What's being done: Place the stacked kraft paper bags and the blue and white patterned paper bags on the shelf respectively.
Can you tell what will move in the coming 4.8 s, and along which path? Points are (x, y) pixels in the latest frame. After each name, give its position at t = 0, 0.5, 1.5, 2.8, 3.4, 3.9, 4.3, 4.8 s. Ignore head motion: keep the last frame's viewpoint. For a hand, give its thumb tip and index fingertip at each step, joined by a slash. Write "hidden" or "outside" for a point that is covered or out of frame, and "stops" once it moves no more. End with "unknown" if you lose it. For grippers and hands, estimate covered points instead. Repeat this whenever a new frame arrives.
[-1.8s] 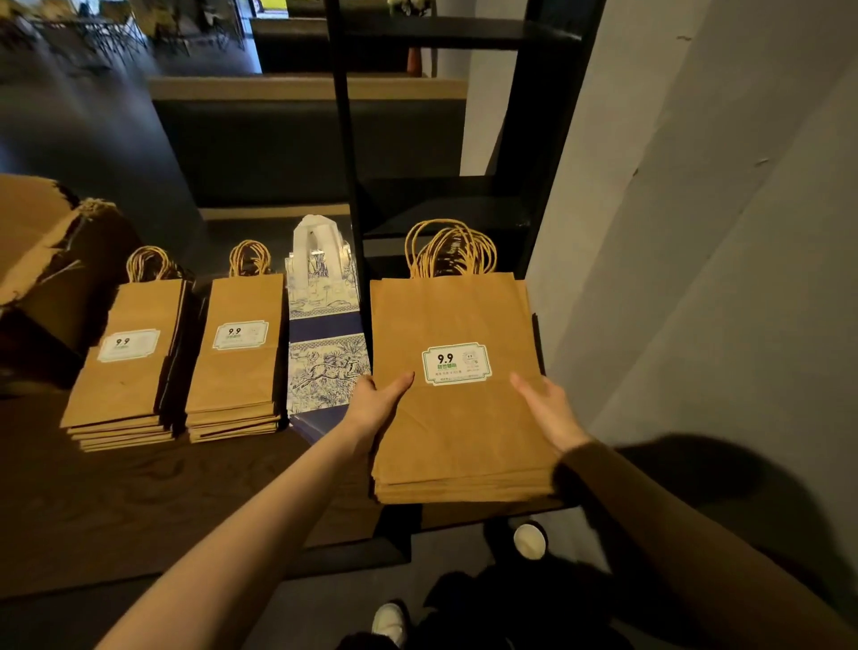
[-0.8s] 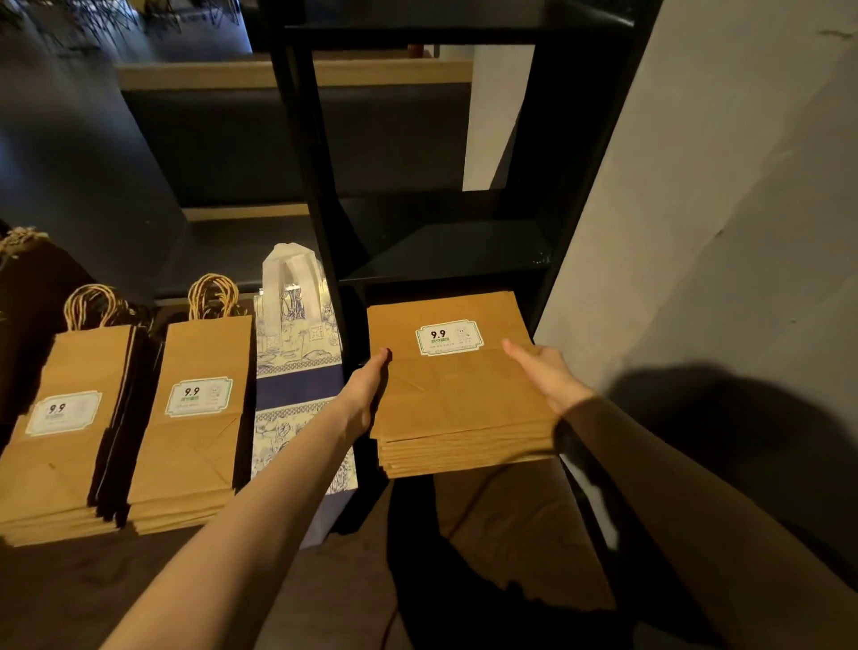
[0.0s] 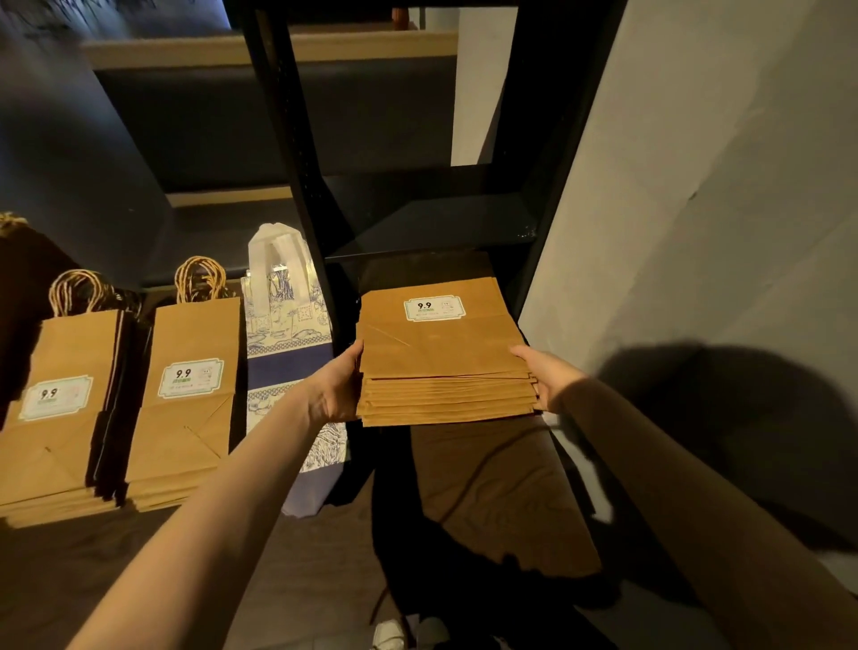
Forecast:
stack of wide kraft paper bags: (437, 326) (438, 332) (424, 302) (419, 313) stops
left hand: (379, 334)/(409, 369) (371, 372)/(407, 401) (375, 349)/(384, 361) (110, 398)/(116, 402) (185, 438)/(161, 434) (183, 440)/(165, 438) (178, 427)/(164, 439) (162, 415)/(159, 440)
right hand: (505, 347)/(499, 367) (509, 365)/(502, 372) (486, 328)/(486, 336) (205, 372)/(209, 363) (198, 400)/(247, 387) (199, 395)/(236, 394) (197, 395)/(236, 393) (169, 381)/(233, 387)

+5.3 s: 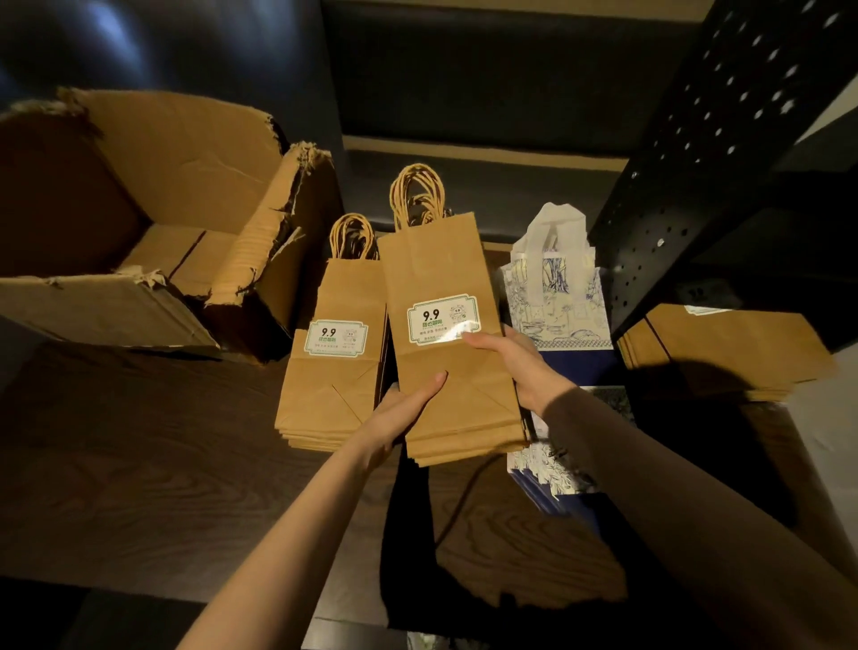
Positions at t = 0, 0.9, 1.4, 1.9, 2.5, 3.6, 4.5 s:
stack of narrow kraft paper bags: (448, 331) (735, 12) outside outside outside outside hidden
left hand: (453, 364)/(429, 371) (657, 189)/(592, 105) outside outside outside outside (313, 310)/(313, 324)
right hand: (460, 338)/(465, 328) outside unknown

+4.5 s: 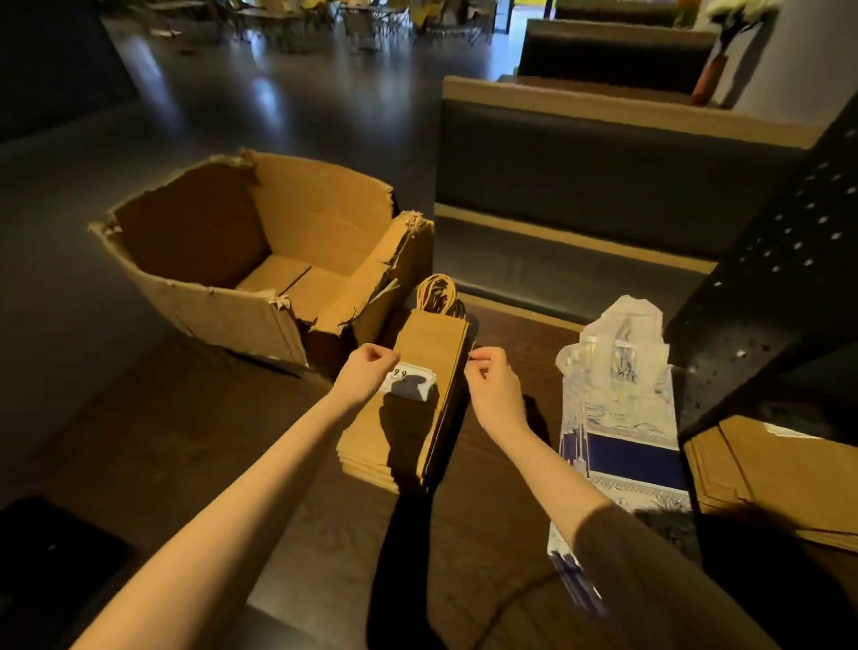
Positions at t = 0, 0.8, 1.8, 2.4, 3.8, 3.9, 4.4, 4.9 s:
stack of narrow kraft paper bags: (408, 394) (413, 394) (459, 334) outside hidden hidden outside hidden
left hand: (397, 353)/(394, 365) (402, 411)/(372, 409) (443, 372)/(443, 357) (820, 257)/(782, 171) outside outside outside outside
right hand: (469, 357)/(471, 350) (428, 374)/(453, 393) (484, 305)/(503, 309) outside unknown

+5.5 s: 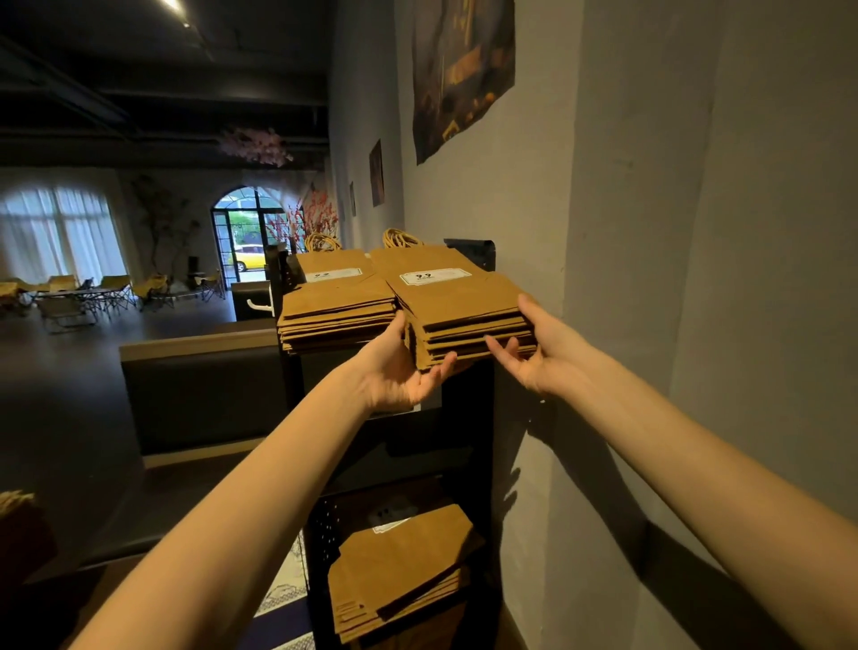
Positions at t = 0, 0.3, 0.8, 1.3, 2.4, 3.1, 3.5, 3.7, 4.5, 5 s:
stack of blue and white patterned bags: (279, 623) (279, 623) (279, 623) (279, 623) (261, 630) (260, 627) (251, 629) (240, 634) (146, 620) outside
left hand: (415, 304)/(468, 343) (416, 319)/(436, 328) (414, 322)/(422, 319) (409, 352)/(426, 354) outside outside outside outside outside outside
right hand: (508, 297)/(496, 320) (482, 303)/(487, 312) (472, 297)/(498, 275) (464, 319)/(491, 289) (275, 648)/(319, 615) (263, 641)/(286, 648) (253, 649)/outside outside (146, 620)/(203, 612) (179, 559)/(248, 550)

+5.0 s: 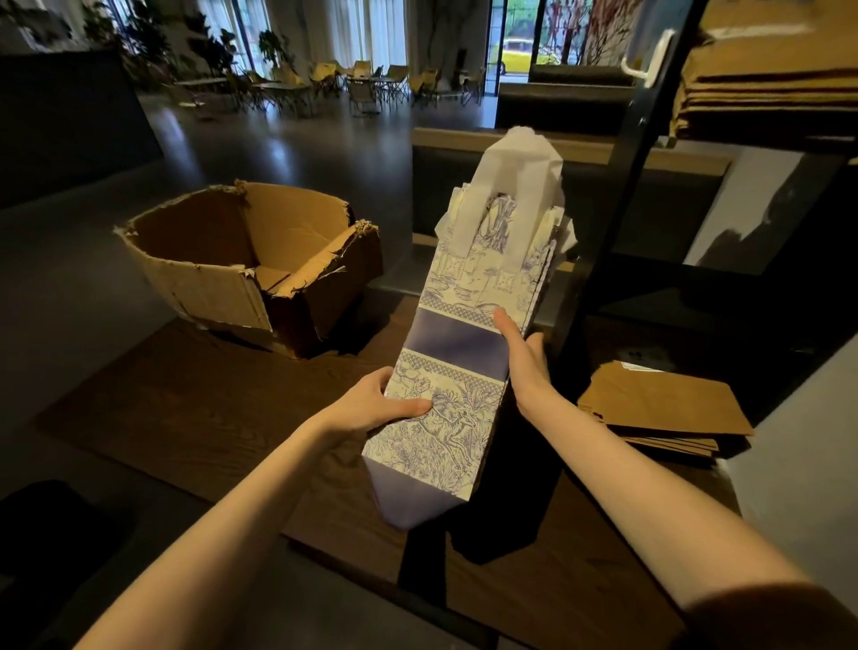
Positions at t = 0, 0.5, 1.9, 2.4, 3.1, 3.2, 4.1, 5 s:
stack of blue and white patterned bags: (460, 343) (543, 356) (662, 315) (698, 268) (678, 248) (680, 245) (683, 248) (688, 247)
left hand: (433, 410)/(418, 380) (502, 422)/(486, 374) (632, 361)/(593, 369) (676, 294)/(666, 329) (633, 291)/(634, 325) (632, 291)/(631, 317) (634, 310)/(628, 317) (669, 296)/(667, 312)
right hand: (501, 305)/(534, 325) (600, 319)/(647, 335) (701, 293)/(676, 317) (738, 339)/(720, 350) (728, 285)/(703, 295) (729, 279)/(703, 290) (758, 287)/(737, 297) (743, 327)/(731, 336)

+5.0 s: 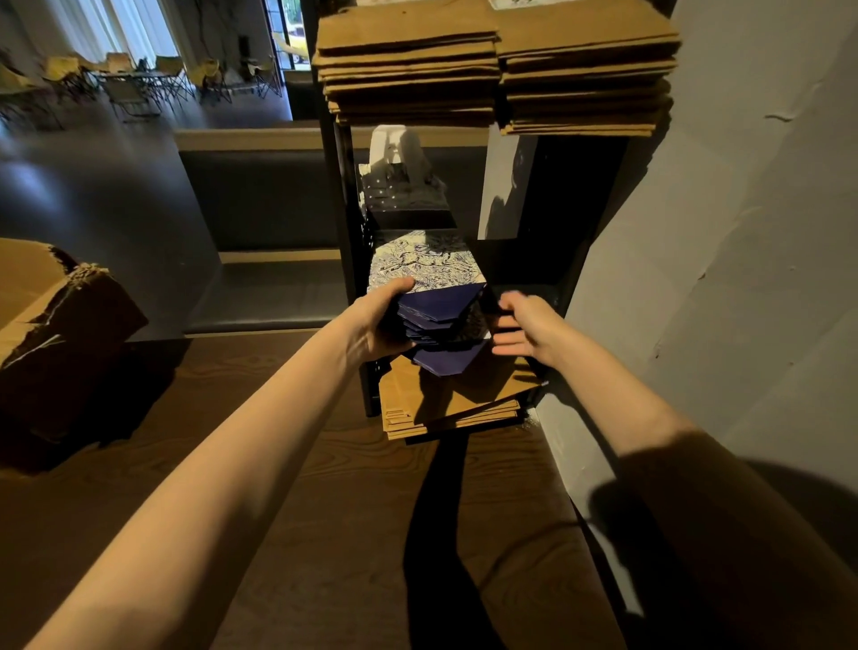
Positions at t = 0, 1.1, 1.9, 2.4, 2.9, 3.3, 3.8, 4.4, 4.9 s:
stack of wide kraft paper bags: (459, 382) (459, 382) (459, 382) (459, 382) (459, 382) (444, 378) (435, 377) stops
left hand: (421, 286)/(423, 304) (402, 282)/(397, 314) (386, 283)/(418, 285) (368, 319)/(389, 329) (400, 393)/(392, 387) (438, 421)/(418, 373) (412, 406)/(385, 370) (408, 412)/(390, 401) (412, 435)/(384, 408)
right hand: (496, 298)/(496, 305) (484, 278)/(472, 297) (441, 252)/(449, 274) (490, 283)/(475, 290) (521, 368)/(520, 361) (519, 378)/(534, 364) (500, 384)/(502, 373) (494, 387)/(504, 362) (497, 412)/(507, 387)

